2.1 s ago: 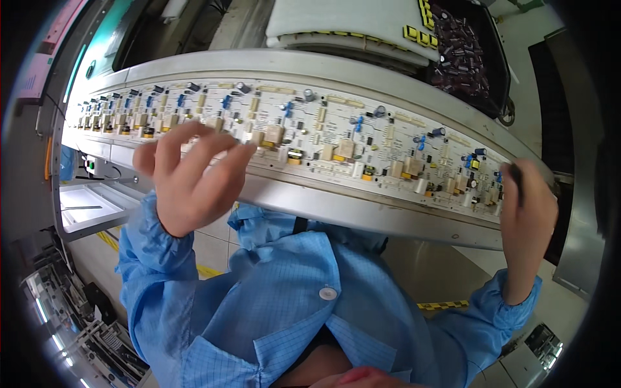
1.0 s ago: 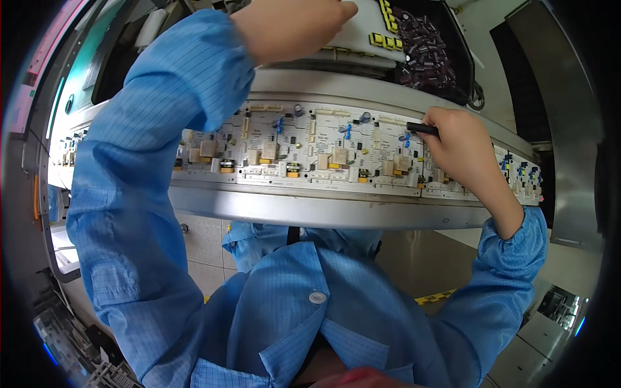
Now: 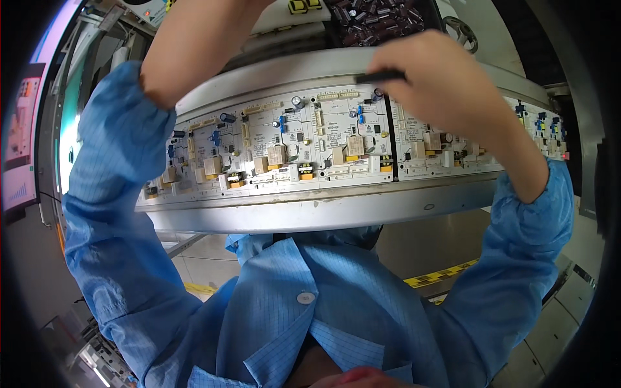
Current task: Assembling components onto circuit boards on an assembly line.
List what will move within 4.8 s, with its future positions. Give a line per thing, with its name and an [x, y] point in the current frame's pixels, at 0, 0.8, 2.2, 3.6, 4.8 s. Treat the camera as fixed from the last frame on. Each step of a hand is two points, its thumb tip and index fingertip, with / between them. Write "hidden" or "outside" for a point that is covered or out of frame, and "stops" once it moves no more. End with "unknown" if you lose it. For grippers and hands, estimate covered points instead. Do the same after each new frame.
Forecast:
black stick tool: [382, 77] hidden [501, 85] [459, 119] [450, 119]
dark brown cylindrical capacitor: hidden hidden [442, 72] [411, 126] hidden
left hand: outside [355, 122]/[381, 104] [370, 100]/[369, 91] [331, 16]/[326, 6] [334, 92]/[340, 78]
right hand: [380, 77]/[380, 66] [394, 23]/[392, 23] [452, 79]/[453, 61] [421, 126]/[421, 113] [418, 120]/[421, 107]

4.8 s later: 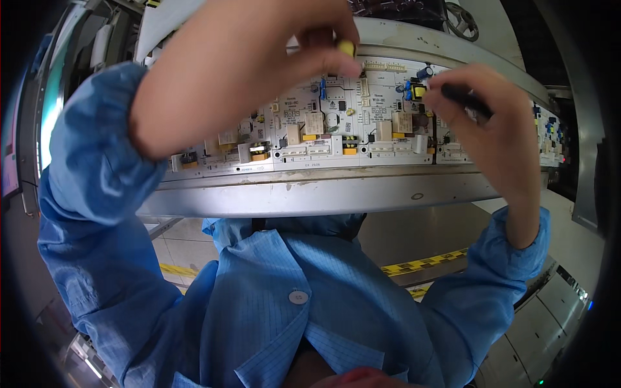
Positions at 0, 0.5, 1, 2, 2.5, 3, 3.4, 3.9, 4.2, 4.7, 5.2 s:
black stick tool: [467, 101] hidden hidden outside [491, 84] [453, 102] [447, 105] [422, 112] [426, 127] outside outside
yellow and black transformer: [345, 48] [351, 85] [353, 85] [377, 85] stops
yellow and black transformer: hidden hidden hidden hidden hidden hidden [231, 14] [262, 31] [282, 45] hidden hidden
dark brown cylindrical capacitor: hidden hidden hidden hidden [428, 74] [397, 105] [403, 105] [391, 109] [393, 116] [402, 114] [402, 114]
left hand: [338, 54]/[345, 38] [331, 91]/[345, 71] [326, 82]/[359, 58] outside outside unknown
right hand: [431, 98]/[435, 84] [408, 2]/[409, 1] outside outside [441, 75]/[428, 66] [415, 113]/[410, 96] [420, 108]/[414, 92] [418, 116]/[402, 98] [418, 128]/[402, 108] [394, 1]/outside [389, 2]/outside

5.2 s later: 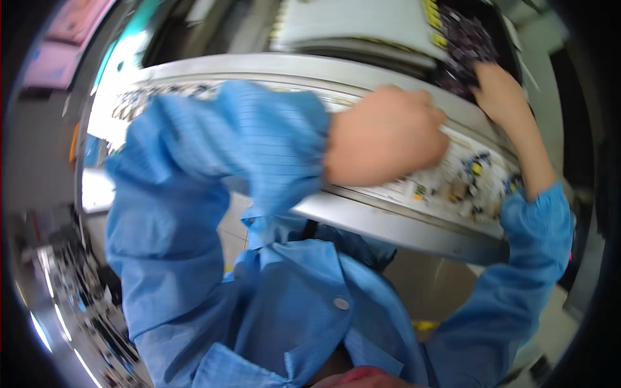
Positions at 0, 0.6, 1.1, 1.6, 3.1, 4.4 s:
black stick tool: [475, 80] [470, 80] [522, 142] [502, 188] [463, 180] [563, 188]
dark brown cylindrical capacitor: hidden hidden [502, 114] [471, 179] [432, 175] [425, 174]
left hand: [412, 156]/[425, 145] [419, 160]/[423, 152] [416, 133]/[436, 128] [415, 136]/[449, 128] [292, 159]/[308, 142] [257, 144]/[263, 132]
right hand: [474, 86]/[477, 71] [474, 90]/[477, 71] [506, 115]/[492, 106] [470, 184]/[468, 169] [440, 183]/[446, 170] [562, 173]/[560, 171]

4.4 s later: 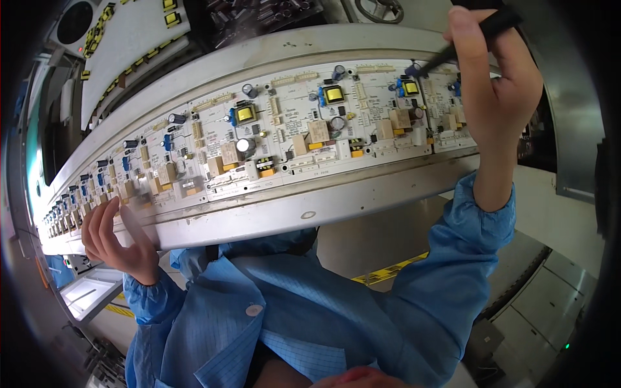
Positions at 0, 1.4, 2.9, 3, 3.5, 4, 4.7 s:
black stick tool: [468, 42] [468, 38] [392, 30] [375, 53] [469, 74] [506, 81] [534, 128]
left hand: [118, 208]/[112, 198] [111, 212]/[109, 206] [115, 219]/[111, 219] [117, 224]/[112, 223] [116, 224]/[111, 216] [101, 221]/[99, 217] [100, 215]/[96, 216]
right hand: [448, 20]/[448, 23] [463, 19]/[456, 28] [416, 6]/[383, 5] [440, 4]/[381, 9] [561, 77]/[486, 55] [527, 60]/[494, 66] [578, 126]/[534, 110]

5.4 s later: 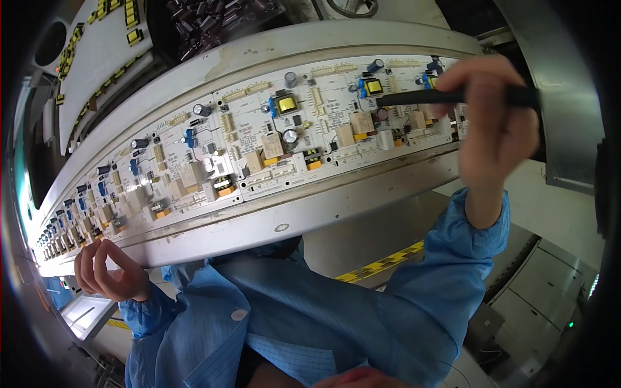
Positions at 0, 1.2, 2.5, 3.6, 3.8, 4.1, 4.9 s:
black stick tool: [458, 96] [306, 206] [291, 82] [307, 112] [304, 109] [285, 113] outside
yellow and black transformer: hidden hidden outside outside outside outside [196, 12]
white circuit board panel: [141, 179] [141, 179] [112, 201] [118, 200] [149, 179] [132, 193] [109, 198]
left hand: [103, 239]/[101, 241] [131, 265]/[127, 269] [132, 252]/[129, 245] [149, 246]/[137, 235] [131, 252]/[123, 245] [91, 227]/[72, 212] [133, 55]/[133, 30]
right hand: [468, 79]/[438, 77] [259, 214]/[310, 172] [281, 84]/[286, 80] [290, 125]/[282, 114] [287, 125]/[281, 118] [271, 129]/[267, 126] [324, 10]/outside

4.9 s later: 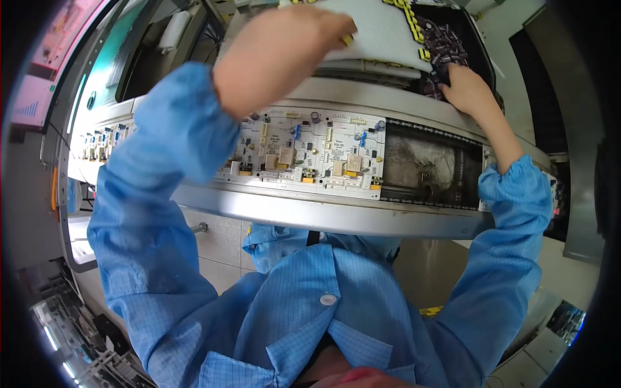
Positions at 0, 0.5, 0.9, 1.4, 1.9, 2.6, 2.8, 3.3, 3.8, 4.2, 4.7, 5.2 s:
black stick tool: [442, 75] [432, 72] [468, 73] [455, 132] [434, 154] [428, 153] [421, 153] [408, 169] [411, 173] [412, 167] [436, 73] [431, 73]
yellow and black transformer: [346, 39] [354, 85] [359, 138] [373, 143] [382, 142] stops
yellow and black transformer: hidden hidden hidden hidden hidden hidden hidden hidden hidden [330, 107] [338, 123] [345, 137]
dark brown cylindrical capacitor: hidden hidden hidden [428, 126] [402, 155] [388, 158] [384, 161] [385, 163] [386, 164] [397, 164] stops
left hand: [334, 49]/[343, 31] [361, 148]/[374, 131] [357, 146]/[368, 130] [367, 151]/[372, 133] [341, 164]/[359, 114] [296, 7]/outside [285, 9]/[280, 4] outside [301, 19]/[292, 8] [324, 116]/[339, 99] [327, 146]/[345, 132] [337, 96]/[340, 83]
right hand: [444, 86]/[450, 73] [437, 83]/[443, 71] [441, 76]/[449, 75] [428, 135]/[421, 122] [407, 158]/[400, 146] [397, 162]/[401, 154] [392, 159]/[402, 154] [403, 176]/[398, 157] [413, 175]/[396, 158] [412, 170]/[393, 151] [430, 80]/[435, 69] [424, 83]/[430, 69]

